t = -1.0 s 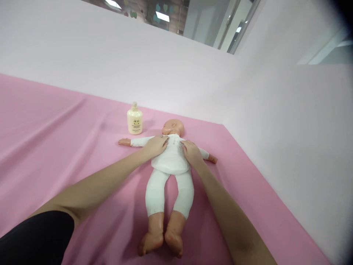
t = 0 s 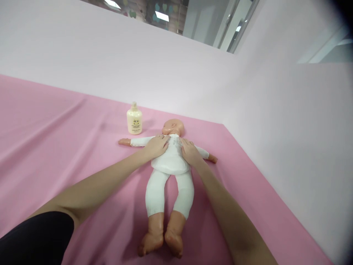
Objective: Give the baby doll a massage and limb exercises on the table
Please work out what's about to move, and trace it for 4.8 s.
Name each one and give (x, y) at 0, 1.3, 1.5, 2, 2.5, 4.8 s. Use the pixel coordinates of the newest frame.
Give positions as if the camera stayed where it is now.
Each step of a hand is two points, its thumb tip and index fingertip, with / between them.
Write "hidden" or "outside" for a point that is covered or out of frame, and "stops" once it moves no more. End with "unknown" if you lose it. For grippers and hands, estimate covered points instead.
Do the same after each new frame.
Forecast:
right hand: (184, 148)/(178, 139) (184, 149)/(177, 140) (183, 149)/(177, 140) (183, 149)/(177, 141) (184, 149)/(177, 141) (182, 148)/(185, 155)

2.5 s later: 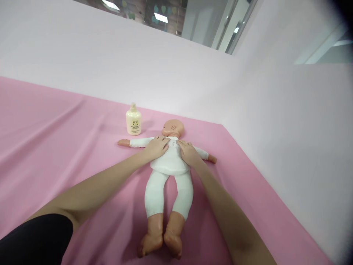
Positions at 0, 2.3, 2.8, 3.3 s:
right hand: (183, 149)/(176, 142) (181, 149)/(184, 155) (182, 149)/(182, 153) (178, 151)/(177, 145)

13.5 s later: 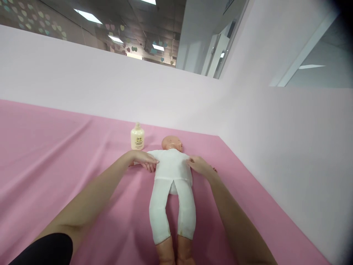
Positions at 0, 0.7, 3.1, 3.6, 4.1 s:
left hand: (160, 162)/(156, 169) (170, 138)/(170, 130) (161, 136)/(168, 138) (169, 142)/(171, 137) (165, 138)/(167, 136)
right hand: (185, 160)/(187, 167) (162, 178)/(157, 174) unknown

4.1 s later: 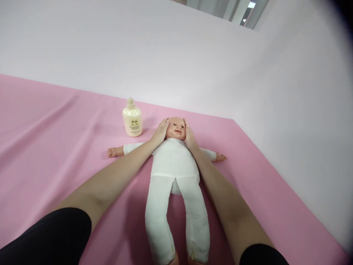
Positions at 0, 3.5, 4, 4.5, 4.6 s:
left hand: (168, 120)/(171, 118) (166, 120)/(168, 120) (175, 129)/(171, 116) (173, 127)/(171, 117) (173, 127)/(171, 117)

